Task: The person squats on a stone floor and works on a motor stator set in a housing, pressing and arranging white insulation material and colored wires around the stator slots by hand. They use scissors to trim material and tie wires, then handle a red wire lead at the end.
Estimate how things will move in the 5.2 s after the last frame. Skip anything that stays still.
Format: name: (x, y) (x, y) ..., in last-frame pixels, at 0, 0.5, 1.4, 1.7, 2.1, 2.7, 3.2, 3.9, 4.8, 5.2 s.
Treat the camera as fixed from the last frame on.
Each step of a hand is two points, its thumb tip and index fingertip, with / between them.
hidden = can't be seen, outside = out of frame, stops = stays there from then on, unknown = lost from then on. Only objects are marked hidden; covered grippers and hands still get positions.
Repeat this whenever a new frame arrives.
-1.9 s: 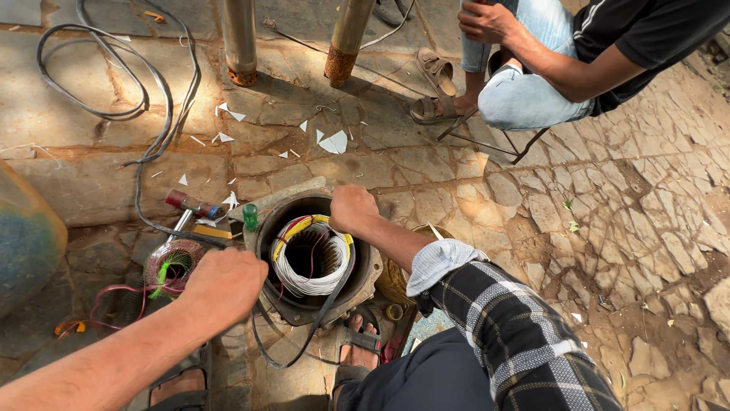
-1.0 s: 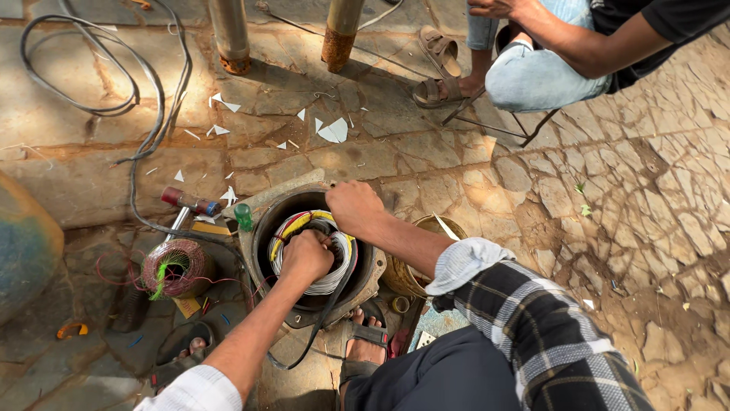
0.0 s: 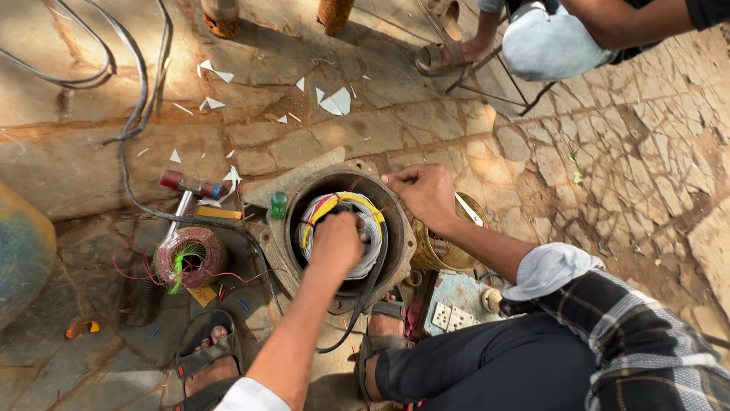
thin red tying string: (260, 274) (242, 254) (253, 250) (278, 240) (279, 253) (269, 253) (268, 248) (255, 250) (254, 248) (256, 225)
left hand: (362, 235)/(358, 230) (343, 218)/(341, 214) (337, 246)/(337, 238) (341, 242)/(342, 233) (341, 231)/(337, 230) (336, 226)/(325, 223) (333, 229)/(328, 230) (345, 203)/(335, 210) (358, 189)/(344, 193) (358, 211)/(354, 203)
right hand: (387, 179)/(395, 178) (382, 196)/(387, 201) (380, 199)/(383, 203) (381, 194)/(386, 193) (368, 189)/(370, 185) (352, 191)/(353, 189) (350, 184)/(352, 185) (351, 210)/(345, 196) (412, 203)/(419, 189) (399, 304)/(420, 294)

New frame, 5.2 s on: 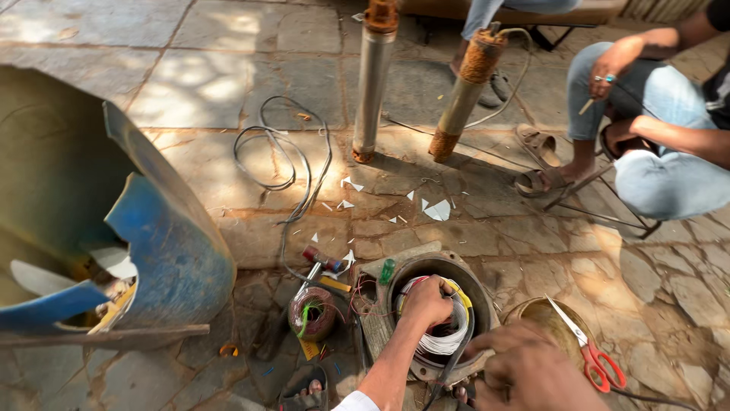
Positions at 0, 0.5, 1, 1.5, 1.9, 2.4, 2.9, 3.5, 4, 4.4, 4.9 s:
left hand: (448, 301)/(445, 294) (449, 302)/(456, 296) (446, 305)/(455, 299) (442, 306)/(451, 299) (440, 304)/(450, 301) (441, 304)/(449, 302) (436, 306)/(443, 304) (436, 303)/(441, 301) (430, 305)/(435, 298) stops
right hand: (477, 383)/(500, 380) (440, 337)/(447, 310) (445, 360)/(439, 336) (525, 296)/(516, 302) (506, 268)/(496, 269) (465, 302)/(464, 298) (482, 283)/(487, 281) (462, 288)/(468, 292) (453, 282)/(455, 274) (459, 281)/(465, 284) (461, 285)/(465, 285)

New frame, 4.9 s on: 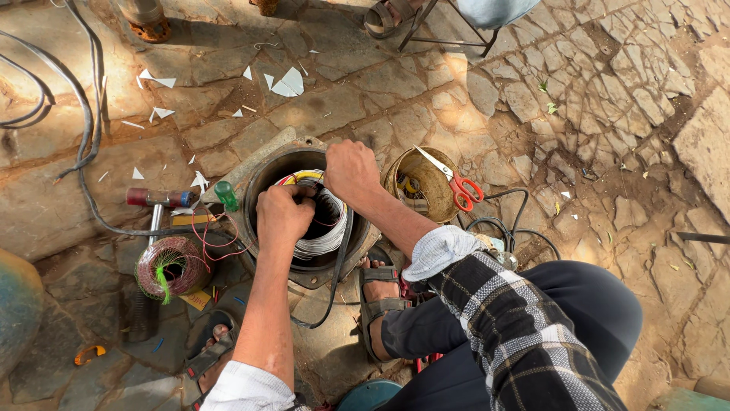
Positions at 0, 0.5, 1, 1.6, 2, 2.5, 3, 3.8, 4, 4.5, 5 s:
thin red tying string: (209, 236) (209, 236) (209, 237) (208, 236) (208, 236) (224, 242) (240, 237) (241, 244) (240, 245) (251, 245) (223, 228)
left hand: (307, 199)/(309, 191) (307, 199)/(310, 190) (308, 198)/(310, 190) (308, 199)/(309, 191) (308, 199)/(310, 191) (307, 187)/(300, 196) (328, 196)/(318, 196) (307, 188)/(317, 196) (293, 186)/(307, 205) (314, 201)/(327, 228) (308, 184)/(303, 167)
right hand: (333, 168)/(338, 166) (330, 173)/(332, 173) (327, 163)/(335, 165) (330, 169)/(332, 168) (331, 165)/(330, 160) (319, 164)/(317, 162) (330, 173)/(330, 169) (321, 161)/(320, 158) (337, 181)/(343, 179) (334, 178)/(333, 171) (332, 189)/(341, 183)

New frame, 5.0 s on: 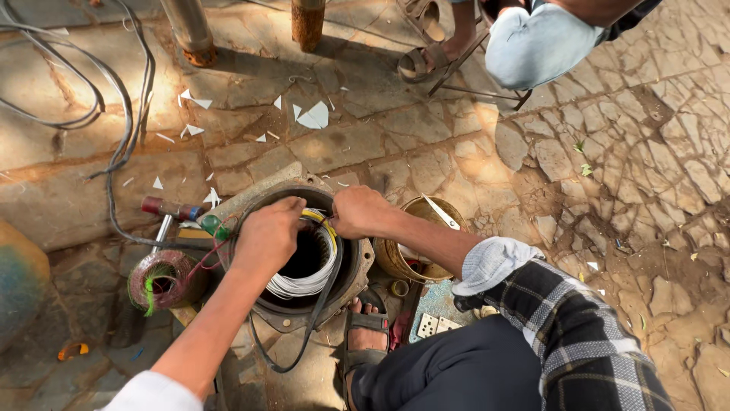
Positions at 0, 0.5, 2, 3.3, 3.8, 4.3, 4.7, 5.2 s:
red-handled scissors: (446, 217) (446, 217) (446, 217) (446, 217) (446, 217) (446, 217) (446, 217) (464, 241)
thin red tying string: (214, 250) (232, 240) (206, 242) (267, 238) (267, 240) (297, 237) (299, 230) (302, 221)
left hand: (304, 219)/(302, 202) (309, 226)/(307, 222) (331, 232)/(336, 225) (322, 259)/(321, 255) (332, 239)/(324, 257) (282, 241)/(274, 232) (300, 244)/(292, 240) (278, 238)/(282, 230)
right hand: (331, 226)/(342, 221) (338, 221)/(346, 218) (351, 248)/(348, 243) (335, 201)/(348, 202) (347, 188)/(363, 194) (527, 167)/(517, 175) (473, 377)/(471, 381) (451, 227)/(465, 231)

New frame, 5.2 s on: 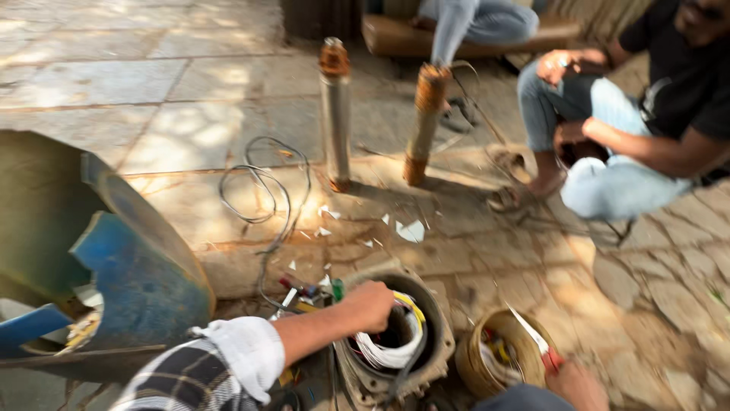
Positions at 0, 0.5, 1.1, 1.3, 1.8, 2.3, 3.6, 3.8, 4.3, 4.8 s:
red-handled scissors: (545, 349) (489, 295) (435, 295) (428, 295) (426, 297) (432, 302) (533, 325) stops
thin red tying string: (394, 308) (380, 317) (386, 315) (386, 316) (389, 315) (388, 310) (340, 339) (342, 353) (353, 379) (349, 368)
left hand: (372, 319)/(376, 313) (381, 293)/(384, 289) (397, 286)/(400, 278) (404, 282)/(407, 274) (406, 284)/(410, 273) (404, 276)/(408, 271) (380, 295)/(380, 293) (384, 300)/(386, 299) (384, 316)/(384, 311) (387, 318)/(391, 304)
right hand: (542, 352)/(561, 363) (528, 338)/(535, 319) (455, 355)/(493, 338) (447, 361)/(491, 341) (436, 358)/(481, 340) (436, 350)/(480, 338) (489, 314)/(494, 307) (415, 328)/(423, 313) (416, 333)/(416, 323) (404, 319)/(415, 318)

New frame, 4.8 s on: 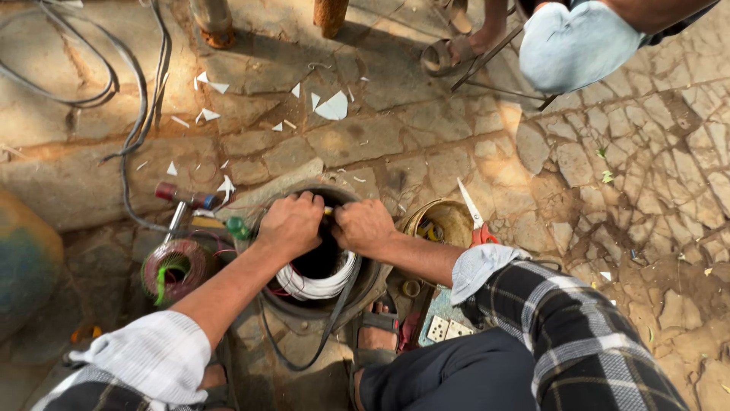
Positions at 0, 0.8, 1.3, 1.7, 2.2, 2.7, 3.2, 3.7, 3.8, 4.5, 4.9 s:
thin red tying string: (274, 290) (281, 405) (262, 388) (208, 410) outside outside hidden hidden hidden hidden outside
black motor power cable: (328, 326) (324, 329) (362, 332) (325, 306) (312, 308) (318, 312) (358, 281) (214, 260) (210, 255) (184, 286) (350, 309)
left hand: (312, 227)/(315, 210) (305, 350)/(300, 329) (354, 361)/(346, 367) (295, 344)/(296, 344) (286, 326)/(270, 337) (298, 340)/(290, 333) (337, 318)/(326, 323) (316, 277)/(310, 269) (316, 267)/(310, 258) (330, 368)/(339, 352) (348, 396)/(348, 372)
right hand: (333, 226)/(345, 222) (364, 241)/(346, 236) (372, 250)/(353, 245) (364, 257)/(353, 247) (363, 261)/(354, 254) (367, 265)/(356, 256) (365, 254)/(361, 246) (343, 213)/(338, 204) (339, 211)/(332, 203) (338, 363)/(310, 358) (300, 381)/(320, 399)

